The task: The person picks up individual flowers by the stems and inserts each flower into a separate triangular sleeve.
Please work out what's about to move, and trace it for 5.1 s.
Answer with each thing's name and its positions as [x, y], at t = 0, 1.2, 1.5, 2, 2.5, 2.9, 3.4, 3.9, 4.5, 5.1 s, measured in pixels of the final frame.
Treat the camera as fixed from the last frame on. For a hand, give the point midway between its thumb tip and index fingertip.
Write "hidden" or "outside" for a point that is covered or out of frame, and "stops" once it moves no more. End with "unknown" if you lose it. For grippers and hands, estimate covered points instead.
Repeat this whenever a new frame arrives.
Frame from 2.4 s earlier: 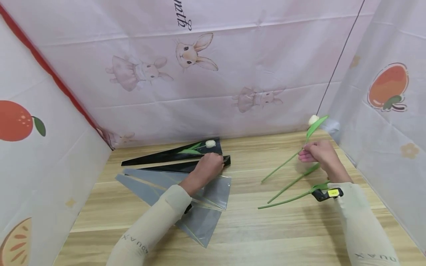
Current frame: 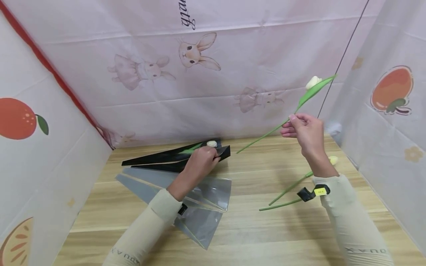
cream tulip: [292, 118] [261, 127] [257, 130] [246, 136] [236, 140] [230, 144] [230, 143] [229, 143] [229, 151] [229, 147]
left hand: [216, 158] [216, 157] [217, 157] [216, 155] [216, 152] [217, 152] [217, 151] [216, 148] [212, 153] [213, 150]
right hand: [284, 117] [257, 124] [252, 128] [242, 135] [233, 141] [228, 145] [227, 145] [224, 144] [231, 152] [242, 157]

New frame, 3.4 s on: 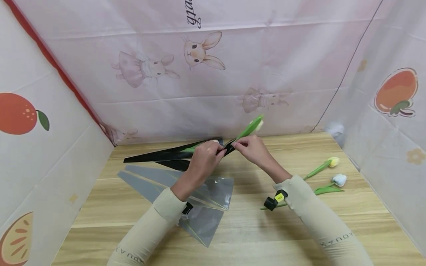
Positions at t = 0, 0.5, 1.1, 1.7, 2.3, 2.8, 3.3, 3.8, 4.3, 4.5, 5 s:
cream tulip: [234, 143] [233, 143] [233, 151] [233, 147] [235, 150] [231, 156] [227, 153] [229, 149] [228, 148] [228, 148] [227, 153]
right hand: [230, 145] [227, 144] [235, 152] [245, 157] [252, 156] [248, 152] [246, 152] [244, 151] [244, 148] [250, 145] [253, 144]

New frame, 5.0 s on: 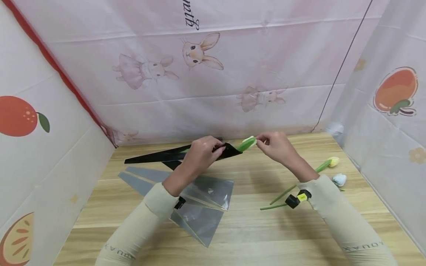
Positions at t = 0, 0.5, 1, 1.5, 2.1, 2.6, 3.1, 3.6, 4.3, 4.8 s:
cream tulip: [229, 151] [226, 153] [226, 155] [226, 157] [223, 158] [222, 159] [218, 160] [216, 160] [218, 159] [221, 161]
left hand: [221, 147] [222, 150] [224, 150] [226, 152] [226, 151] [228, 153] [230, 152] [228, 150] [229, 152] [230, 167]
right hand: [253, 141] [250, 142] [251, 145] [249, 152] [250, 157] [247, 158] [243, 161] [241, 157] [237, 161] [239, 152]

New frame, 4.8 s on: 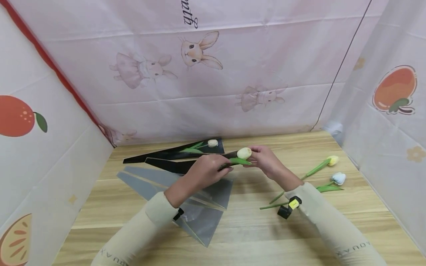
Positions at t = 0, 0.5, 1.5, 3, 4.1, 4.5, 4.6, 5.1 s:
cream tulip: [220, 162] [222, 168] [222, 169] [220, 170] [212, 173] [210, 169] stops
left hand: [230, 167] [231, 169] [230, 162] [229, 157] [232, 158] [231, 154] stops
right hand: [239, 152] [238, 155] [239, 155] [246, 169] [237, 169] [237, 164] [239, 164] [261, 167]

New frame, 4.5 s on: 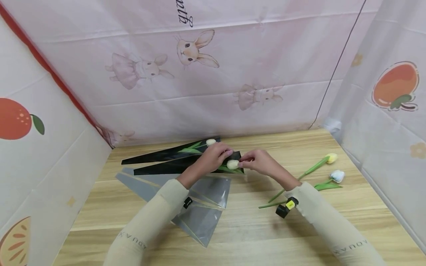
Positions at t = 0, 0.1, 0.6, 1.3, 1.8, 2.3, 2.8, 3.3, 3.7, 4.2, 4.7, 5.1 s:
black triangular sleeve: [186, 166] [183, 163] [185, 165] [186, 166] [175, 174] stops
gray translucent triangular sleeve: [190, 187] [190, 187] [190, 187] [190, 187] [190, 187] [190, 187] [186, 188] [184, 187] [182, 187] [183, 185] [184, 182] [185, 180]
left hand: [230, 153] [230, 152] [228, 154] [224, 155] [216, 170] [211, 184] [214, 187] [212, 187] [213, 178] [210, 172] [211, 168] [210, 165]
right hand: [236, 163] [239, 162] [260, 165] [282, 166] [303, 168] [302, 179] [298, 180] [298, 179] [297, 176] [298, 176] [298, 174] [299, 172]

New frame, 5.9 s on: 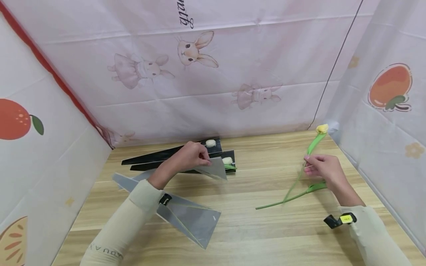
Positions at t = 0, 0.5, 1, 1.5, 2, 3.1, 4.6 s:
yellow tulip: [304, 164] [303, 148] [294, 134] [281, 132] [272, 130] [251, 140] [243, 152]
gray translucent triangular sleeve: [186, 170] [187, 168] [189, 166] [191, 166] [192, 165] [199, 164] [202, 166]
left hand: [207, 165] [208, 162] [211, 158] [212, 157] [213, 154] [213, 150] [215, 149]
right hand: [300, 158] [297, 145] [288, 134] [275, 129] [267, 128] [247, 138] [239, 152]

